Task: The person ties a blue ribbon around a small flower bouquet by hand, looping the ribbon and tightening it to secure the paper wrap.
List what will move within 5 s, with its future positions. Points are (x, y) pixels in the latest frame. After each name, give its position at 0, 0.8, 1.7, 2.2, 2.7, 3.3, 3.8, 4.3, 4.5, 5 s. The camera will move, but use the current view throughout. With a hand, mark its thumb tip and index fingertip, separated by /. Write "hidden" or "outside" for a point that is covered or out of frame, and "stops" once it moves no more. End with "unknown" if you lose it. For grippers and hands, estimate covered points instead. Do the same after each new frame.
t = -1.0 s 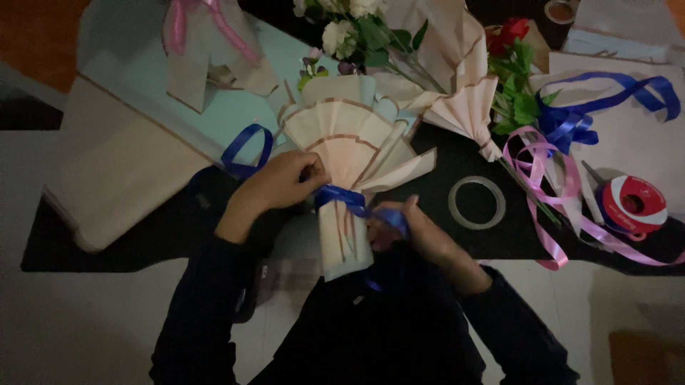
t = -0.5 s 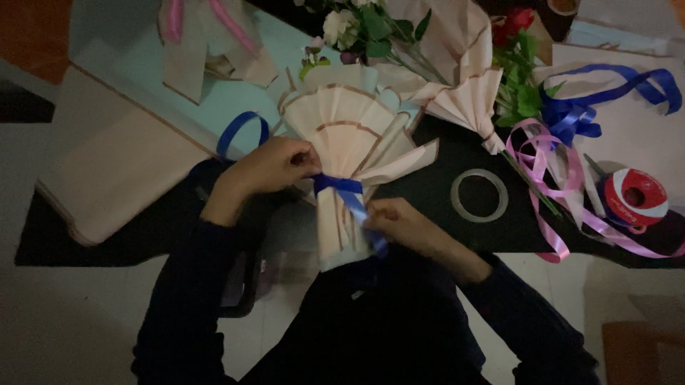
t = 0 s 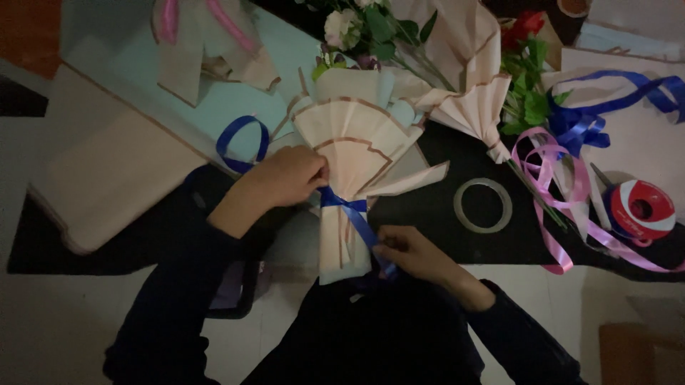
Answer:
blue satin ribbon: (345, 203) (344, 206) (344, 200) (340, 197) (341, 198) (342, 190) (352, 191) (363, 190) (364, 188) (357, 188)
small bouquet in pleated paper wrap: (347, 158) (349, 158) (345, 152) (339, 148) (341, 150) (343, 143) (352, 138) (352, 138) (359, 134) (353, 139)
left hand: (328, 182)/(317, 182) (329, 183)/(314, 183) (334, 194)/(317, 188) (325, 191)/(314, 192) (313, 186)/(306, 186) (284, 192)/(279, 203) (418, 293)/(401, 306) (337, 203)/(345, 187) (339, 180)/(354, 168) (330, 182)/(326, 186)
right hand: (370, 250)/(373, 256) (383, 248)/(386, 259) (377, 215)/(375, 221) (373, 226)/(382, 239) (386, 231)/(387, 240) (403, 228)/(399, 233) (382, 219)/(379, 235) (373, 230)/(386, 248) (376, 234)/(387, 250) (390, 223)/(392, 241)

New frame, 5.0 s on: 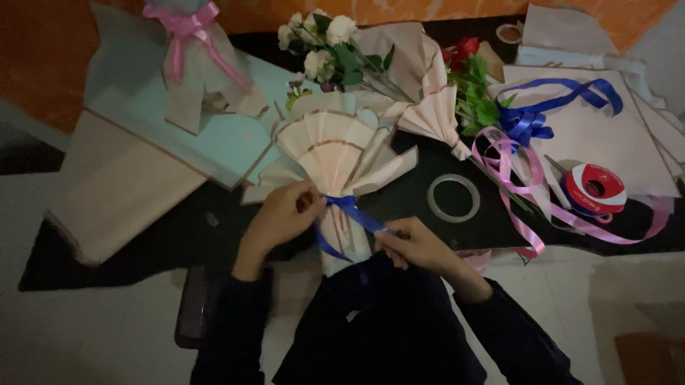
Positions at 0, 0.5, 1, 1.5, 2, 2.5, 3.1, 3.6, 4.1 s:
blue satin ribbon: (342, 204) (328, 203) (325, 208) (325, 210) (328, 211) (323, 210) (324, 204) (331, 232) (334, 258)
small bouquet in pleated paper wrap: (333, 159) (324, 166) (323, 169) (321, 170) (324, 170) (324, 171) (319, 163) (321, 185) (320, 207)
left hand: (319, 200)/(316, 205) (304, 190)/(303, 190) (298, 189)/(296, 192) (297, 195)/(295, 199) (297, 201)/(293, 199) (290, 207)/(286, 216) (279, 183)/(300, 199) (297, 250)/(290, 257) (312, 275)/(291, 284)
right hand: (374, 233)/(378, 249) (352, 213)/(353, 222) (362, 229)/(364, 237) (367, 226)/(369, 234) (374, 223)/(375, 233) (386, 212)/(382, 215) (362, 188)/(360, 196) (367, 240)/(372, 237) (378, 276)/(381, 271)

